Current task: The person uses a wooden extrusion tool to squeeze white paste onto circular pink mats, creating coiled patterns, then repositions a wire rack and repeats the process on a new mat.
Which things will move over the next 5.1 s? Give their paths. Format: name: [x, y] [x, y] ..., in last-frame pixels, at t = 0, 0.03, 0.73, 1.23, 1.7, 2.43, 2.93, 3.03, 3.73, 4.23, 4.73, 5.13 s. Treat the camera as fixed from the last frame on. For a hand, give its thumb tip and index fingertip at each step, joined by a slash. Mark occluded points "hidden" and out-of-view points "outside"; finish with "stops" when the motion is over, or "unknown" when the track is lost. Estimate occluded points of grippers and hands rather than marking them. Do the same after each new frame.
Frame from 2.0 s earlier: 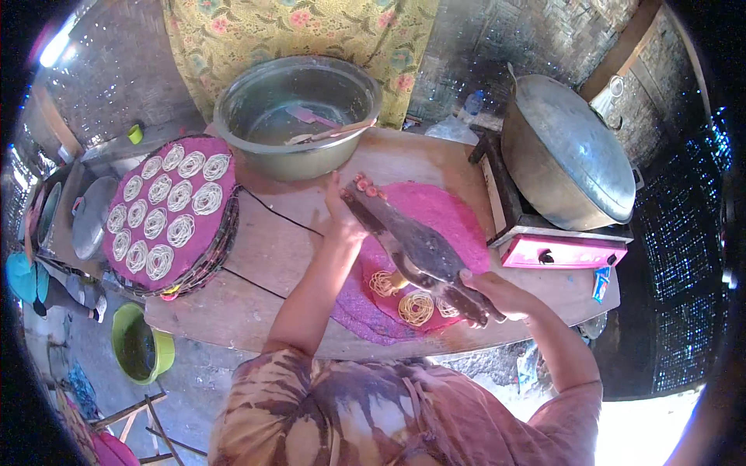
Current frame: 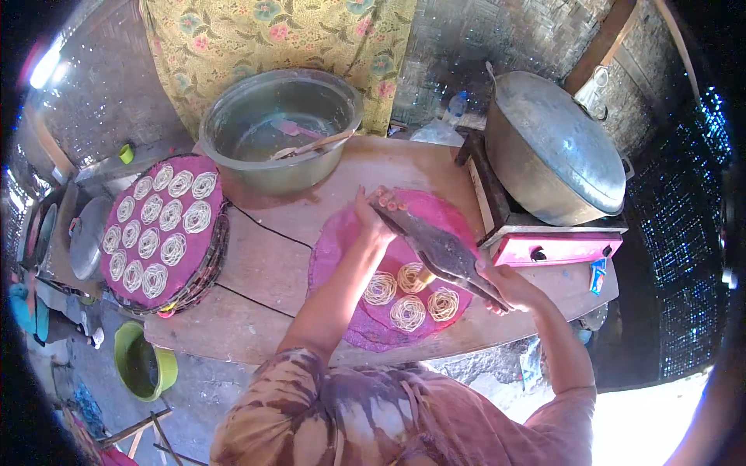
wooden press half with brass barrel: [434, 266] [432, 266] [458, 249] [457, 243] [451, 248] [415, 331] [337, 268] [297, 270] [131, 128] [235, 155] [240, 158] [218, 150]
wooden press half with white plunger: [445, 253] [444, 253] [465, 238] [464, 234] [456, 239] [395, 310] [389, 258] [431, 244] [189, 204] [258, 222] [257, 221] [252, 230]
wooden dough spatula: [315, 144] [315, 144] [315, 144] [315, 144] [315, 144] [315, 144] [315, 144] [315, 144] [298, 156] [286, 126] [280, 154] [277, 154]
left hand: [361, 183]/[378, 192] [361, 184]/[378, 194] [393, 170]/[407, 184] [392, 162]/[404, 177] [386, 171]/[396, 187] [407, 340]/[412, 330] [347, 298]/[357, 279] [303, 286]/[307, 259] [134, 158]/[135, 143] [251, 154]/[247, 153] [253, 160]/[246, 158] [230, 153]/[227, 156]
right hand: [477, 261]/[473, 287] [475, 261]/[473, 287] [496, 249]/[496, 282] [496, 248]/[498, 279] [484, 247]/[486, 274] [432, 263]/[432, 278] [344, 221]/[337, 168] [408, 150]/[420, 110] [327, 152]/[329, 148] [308, 117]/[312, 117] [288, 143]/[291, 144] [299, 151]/[299, 155]

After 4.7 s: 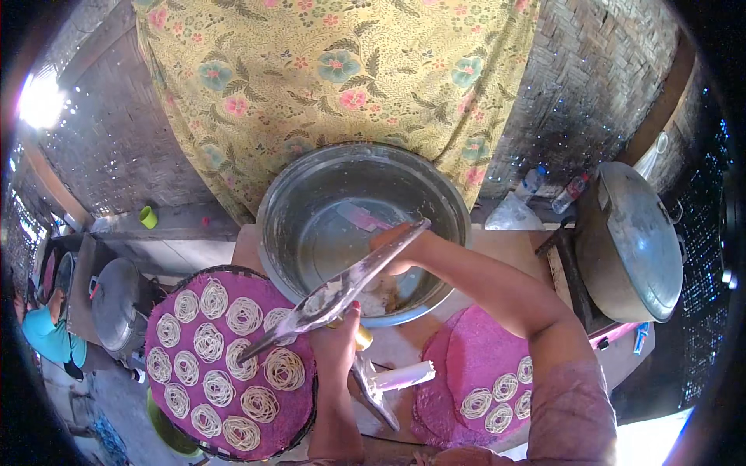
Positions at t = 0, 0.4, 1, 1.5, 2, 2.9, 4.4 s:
wooden press half with brass barrel: [331, 298] [306, 303] [299, 441] [448, 382] [439, 334] [299, 281] [176, 314]
wooden press half with white plunger: [373, 384] [374, 401] hidden outside outside [173, 420] hidden
wooden dough spatula: [379, 285] [377, 288] [589, 368] [577, 430] [623, 414] [610, 370] [417, 289]
left hand: [353, 306]/[336, 295] [329, 314]/[317, 306] [371, 444]/[279, 402] [466, 394]/[454, 361] [471, 356]/[443, 295] [350, 290]/[313, 256] [255, 336]/[180, 266]
right hand: [385, 266]/[383, 261] [402, 282]/[396, 279] [646, 351]/[611, 333] [593, 398]/[586, 383] [623, 384]/[619, 365] [630, 327]/[631, 307] [427, 269]/[426, 252]

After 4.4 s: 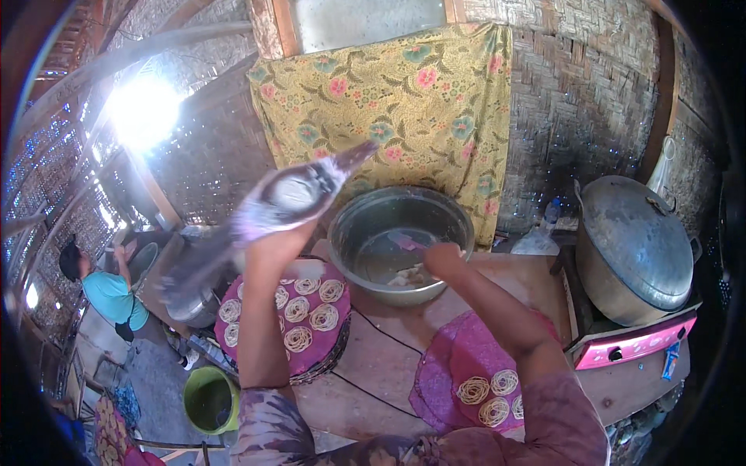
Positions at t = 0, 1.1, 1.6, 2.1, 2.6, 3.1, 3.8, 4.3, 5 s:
wooden press half with brass barrel: [291, 196] [440, 395] [552, 407] [644, 393] [614, 390] [515, 432] [465, 413] [467, 418] [461, 410]
wooden press half with white plunger: [198, 268] [461, 367] [627, 410] hidden [651, 419] [576, 403] [492, 396] [492, 400] [479, 398]
round pink mesh mat: [495, 370] [495, 370] [497, 368] [498, 366] [460, 373] stops
left hand: [311, 203]/[296, 186] [457, 422]/[466, 404] [479, 400]/[487, 375] [447, 430]/[451, 425] [392, 359]/[396, 352] [500, 369]/[573, 299] [424, 329]/[445, 336] [415, 326]/[433, 335] [411, 326]/[428, 338]
right hand: [426, 262]/[429, 253] [465, 418]/[492, 364] [568, 460]/[517, 423] outside/[602, 412] outside/[589, 411] [561, 431]/[508, 407] [518, 424]/[494, 430] [519, 432]/[502, 440] [501, 430]/[491, 433]

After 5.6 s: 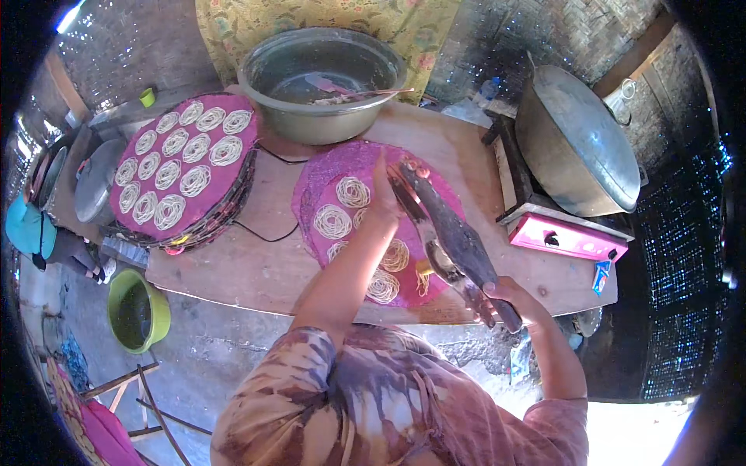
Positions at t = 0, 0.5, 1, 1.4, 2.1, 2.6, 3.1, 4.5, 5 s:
wooden press half with brass barrel: [441, 259] [442, 258] [439, 255] [472, 247] [477, 251] [464, 232] [451, 224] [473, 211] [475, 215]
wooden press half with white plunger: [462, 242] [464, 245] [456, 242] [489, 234] [491, 238] [476, 220] [462, 212] [479, 203] [480, 207]
left hand: [381, 148]/[402, 162] [386, 140]/[405, 158] [397, 143]/[414, 161] [420, 141]/[441, 157] [417, 146]/[438, 161] [407, 123]/[423, 142] [379, 126]/[395, 141] [403, 129]/[423, 139] [399, 136]/[418, 148]
right hand: [488, 288]/[471, 299] [490, 295]/[475, 300] [484, 288]/[467, 293] [511, 259]/[498, 284] [517, 263]/[505, 290] [501, 241]/[482, 269] [489, 223]/[481, 255] [512, 213]/[507, 248] [508, 218]/[507, 246]

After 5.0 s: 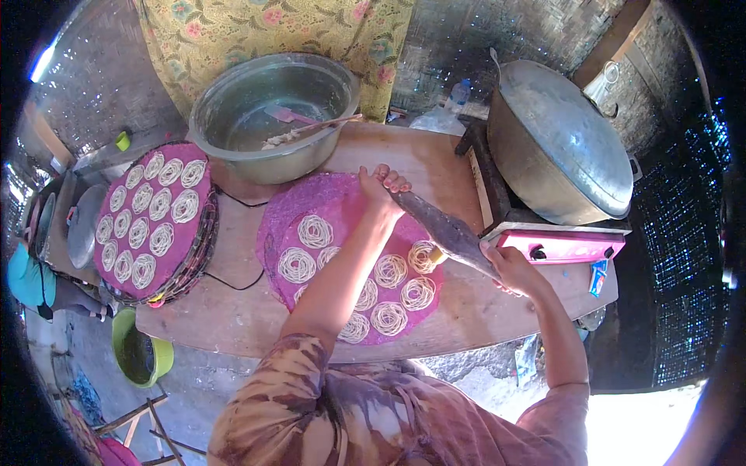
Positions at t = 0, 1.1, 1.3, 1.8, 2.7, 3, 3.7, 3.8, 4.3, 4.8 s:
wooden press half with brass barrel: [445, 242] [365, 318] [312, 241] [209, 229] [162, 240] [179, 249] [150, 130] [130, 132] [42, 260] [78, 272]
wooden press half with white plunger: [450, 233] [341, 322] [350, 284] [417, 190] [204, 253] [225, 241] [180, 293] [177, 286] [128, 197] [109, 172]
wooden dough spatula: [309, 129] [309, 129] [309, 129] [309, 129] [301, 141] [314, 121] [230, 231] [238, 239] [238, 207] [229, 214]
left hand: [358, 163]/[377, 176] [372, 337]/[387, 319] [342, 307]/[357, 287] [245, 238]/[245, 214] [189, 245]/[172, 220] [200, 241]/[188, 220] [144, 139]/[164, 151] [128, 145]/[148, 155] [51, 245]/[58, 222] [84, 252]/[85, 232]
right hand: [481, 243]/[484, 270] [357, 312]/[337, 290] [268, 366]/[226, 330] [510, 111]/[499, 118] [322, 132]/[322, 128] [343, 111]/[346, 109] [283, 223]/[258, 210] [294, 238]/[268, 226] [274, 250]/[270, 232] [247, 269]/[249, 254]

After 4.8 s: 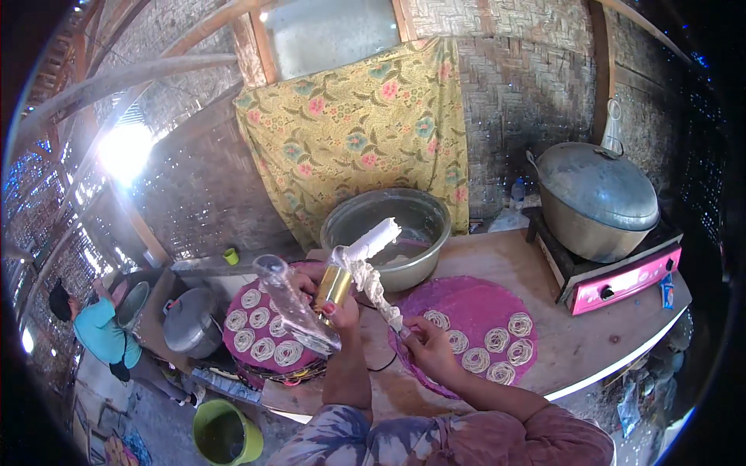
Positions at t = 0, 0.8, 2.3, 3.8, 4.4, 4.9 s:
wooden press half with brass barrel: [303, 312] [383, 232] [350, 211] [438, 313] [473, 326] [584, 313]
wooden press half with white plunger: [350, 254] [278, 263] [250, 239] [500, 273] [522, 304] [620, 297]
wooden dough spatula: [382, 303] [443, 227] [386, 204] [409, 244] stops
left hand: [331, 294]/[305, 292] [396, 238]/[384, 208] [349, 209]/[338, 192] [453, 321]/[451, 297] [477, 357]/[486, 329] [439, 399]/[440, 391]
right hand: [402, 335]/[401, 327] [498, 228]/[495, 222] [422, 215]/[403, 201] [505, 308]/[509, 281] [544, 355]/[504, 346] [609, 366]/[563, 344]

